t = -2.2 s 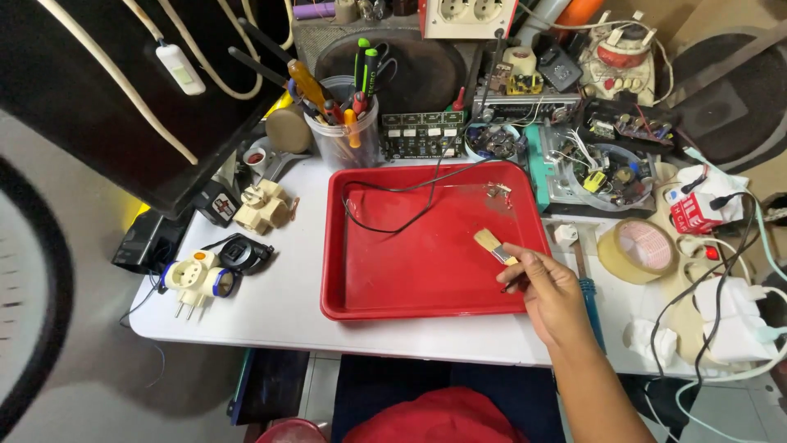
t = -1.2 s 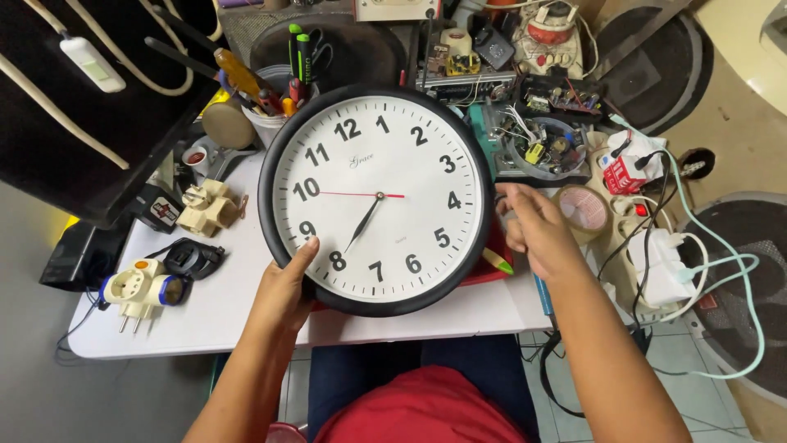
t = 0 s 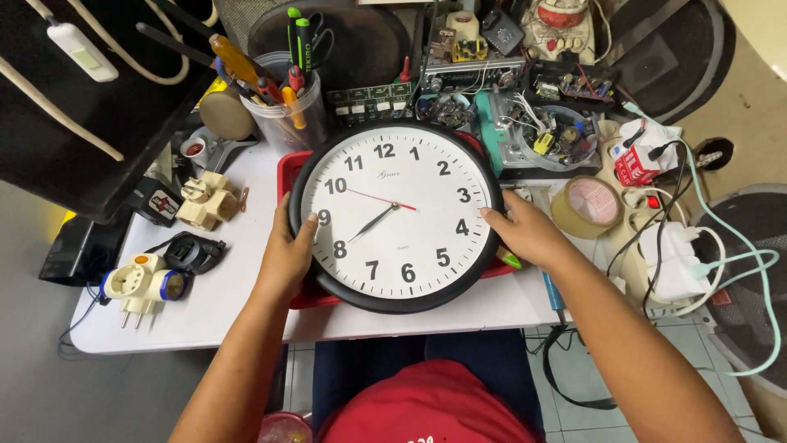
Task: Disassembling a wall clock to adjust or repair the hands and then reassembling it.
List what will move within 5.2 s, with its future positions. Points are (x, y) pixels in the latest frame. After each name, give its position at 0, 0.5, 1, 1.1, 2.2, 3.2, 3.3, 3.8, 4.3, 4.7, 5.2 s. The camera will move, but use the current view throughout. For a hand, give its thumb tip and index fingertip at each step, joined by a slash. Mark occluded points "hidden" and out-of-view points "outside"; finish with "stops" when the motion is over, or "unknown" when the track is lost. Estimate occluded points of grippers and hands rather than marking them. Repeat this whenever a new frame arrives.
black-rimmed clear clock cover: (396, 217) (396, 216) (396, 216) (396, 211) (350, 262) (565, 109) (573, 97) (561, 64) (564, 43) (570, 40) (581, 20)
left hand: (317, 212)/(291, 196) (304, 213)/(289, 192) (294, 214)/(281, 189) (291, 213)/(277, 185) (239, 274)/(247, 259) (236, 258)/(251, 235) (253, 258)/(259, 232) (278, 262)/(280, 239) (278, 266)/(284, 242) (285, 264)/(293, 245) (283, 264)/(292, 245)
right hand: (479, 207)/(493, 195) (480, 213)/(490, 194) (496, 205)/(501, 197) (501, 202)/(504, 193) (460, 250)/(447, 245) (616, 173)/(589, 168) (619, 155)/(591, 150) (607, 112)/(583, 111) (604, 90)/(582, 89) (609, 87)/(589, 85) (642, 63)/(603, 61)

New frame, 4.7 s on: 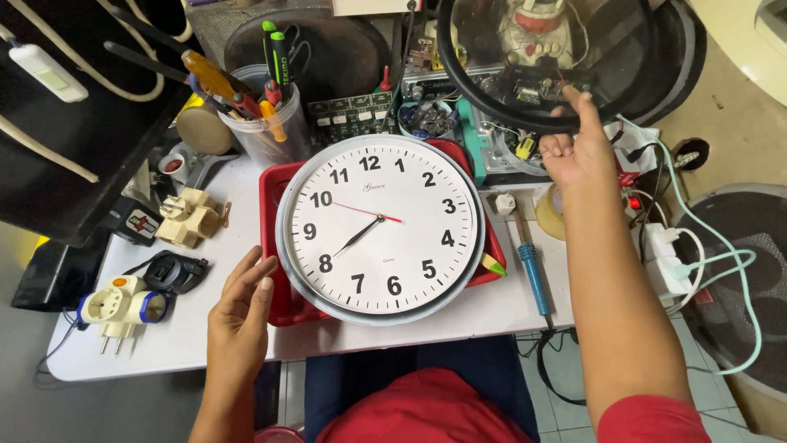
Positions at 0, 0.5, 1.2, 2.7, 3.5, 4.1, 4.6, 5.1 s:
black-rimmed clear clock cover: (545, 47) (554, 28) (537, 55) (524, 62) (527, 73) (538, 74) stops
left hand: (266, 283)/(275, 262) (264, 283)/(273, 262) (271, 280)/(282, 260) (271, 284)/(279, 263) (270, 278)/(281, 289) (349, 257)/(345, 243) (364, 245)/(363, 230) (420, 290)/(411, 264)
right hand: (586, 92)/(567, 89) (615, 67)/(578, 66) (585, 89)/(559, 94) (551, 131)/(561, 146) (543, 135)/(542, 134) (408, 221)/(399, 214) (397, 215)/(393, 204) (434, 266)/(404, 231)

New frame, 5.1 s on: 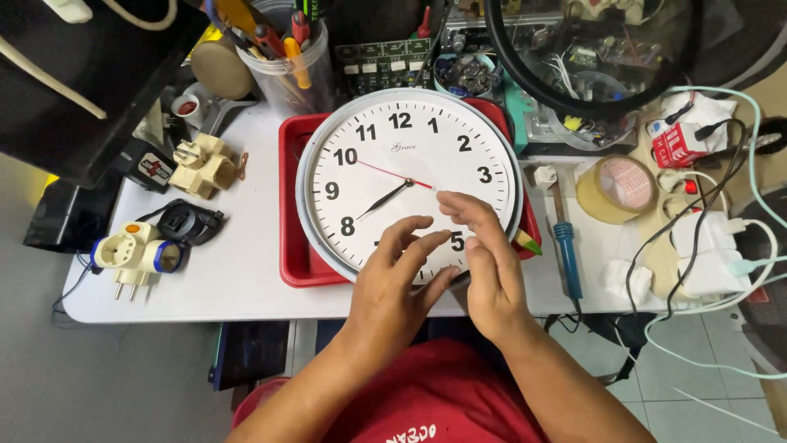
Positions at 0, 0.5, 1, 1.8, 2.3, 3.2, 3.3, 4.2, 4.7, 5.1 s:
red and black screwdriver: (300, 28) (300, 28) (300, 28) (300, 28) (300, 28) (300, 28) (300, 28) outside outside outside
left hand: (451, 263)/(445, 234) (424, 271)/(421, 258) (339, 206)/(336, 206) (253, 149)/(257, 122) (276, 104)/(272, 103) (295, 100)/(291, 103) (287, 96)/(284, 100) (267, 79)/(259, 82) (274, 83)/(263, 84) (276, 81)/(266, 84)
right hand: (473, 239)/(442, 197) (476, 262)/(448, 206) (613, 262)/(586, 245) (468, 191)/(452, 175) (420, 40)/(404, 34) outside (456, 7)/outside outside outside outside

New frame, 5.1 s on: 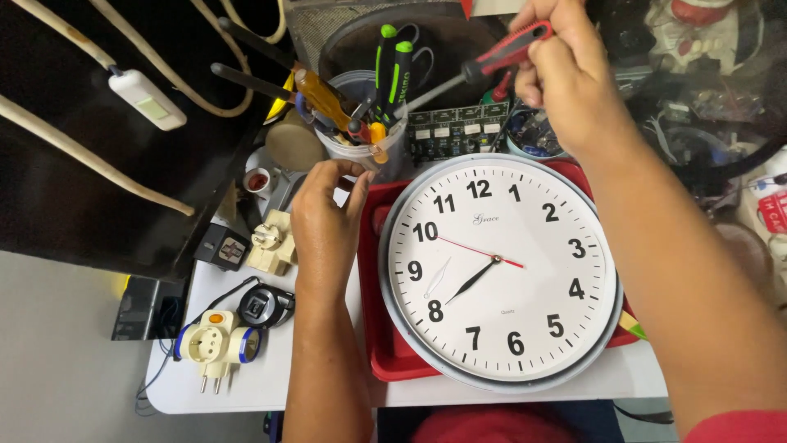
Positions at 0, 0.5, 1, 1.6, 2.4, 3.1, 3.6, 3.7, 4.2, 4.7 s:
red and black screwdriver: (477, 69) (607, 237) (564, 291) (531, 287) (524, 280) stops
left hand: (370, 174)/(360, 179) (465, 231)/(460, 226) (485, 268)/(493, 256) (484, 257)/(492, 256) (485, 258)/(495, 255) (486, 260)/(496, 257) (487, 260)/(495, 258) (485, 259)/(493, 257) (484, 257)/(490, 257) (480, 256)/(484, 257)
right hand: (538, 62)/(513, 40) (623, 264)/(610, 225) (573, 311)/(572, 292) (548, 308)/(547, 301) (539, 305)/(539, 296) (539, 298)/(539, 296) (539, 292)/(537, 293) stops

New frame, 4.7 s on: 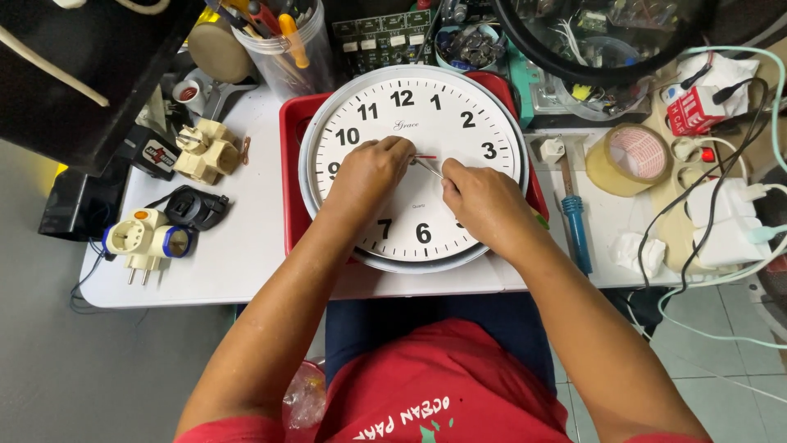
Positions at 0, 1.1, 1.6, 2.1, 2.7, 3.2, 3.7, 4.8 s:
red and black screwdriver: (435, 172) (440, 176) (440, 178) (436, 175) (457, 160) (455, 132) stops
thin red second hand: (424, 156) hidden hidden hidden hidden (394, 121) (370, 129) (370, 129)
long black minute hand: hidden hidden hidden hidden (392, 185) (392, 185) (392, 185) (402, 151)
left hand: (401, 157)/(405, 159) (396, 164)/(410, 162) (402, 164)/(413, 160) (398, 158)/(410, 157) (376, 116)/(375, 109) (377, 122)/(385, 117) (360, 136)/(363, 122) (350, 163)/(355, 152)
right hand: (449, 178)/(450, 189) (450, 188)/(451, 189) (446, 189)/(448, 190) (446, 188)/(447, 190) (466, 172)/(474, 180) (460, 151)/(470, 151) (428, 153)/(420, 145) (435, 140)/(426, 135)

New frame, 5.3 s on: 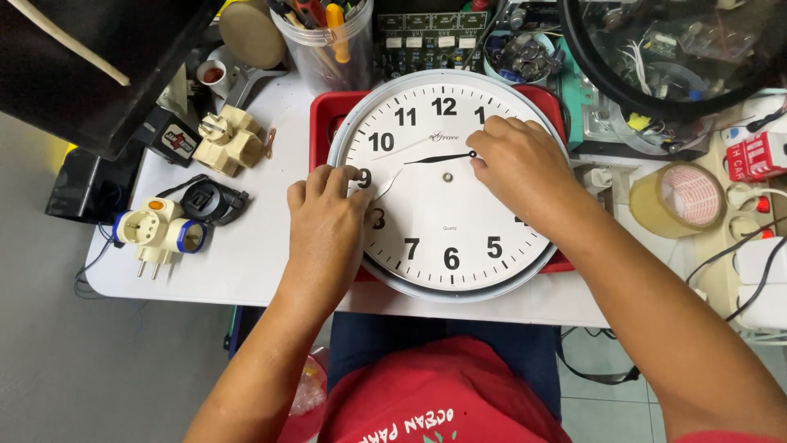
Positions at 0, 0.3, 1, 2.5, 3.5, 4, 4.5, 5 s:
short black hour hand: hidden hidden (457, 229) (465, 186) (460, 188) (454, 182) stops
left hand: (369, 215)/(366, 200) (363, 209)/(363, 201) (420, 222)/(423, 224) (411, 195)/(416, 184) (426, 192)/(439, 178) stops
right hand: (481, 161)/(477, 149) (485, 172)/(481, 156) (478, 223)/(466, 219) (466, 189)/(466, 183) (462, 196)/(467, 185) (462, 189)/(458, 180) stops

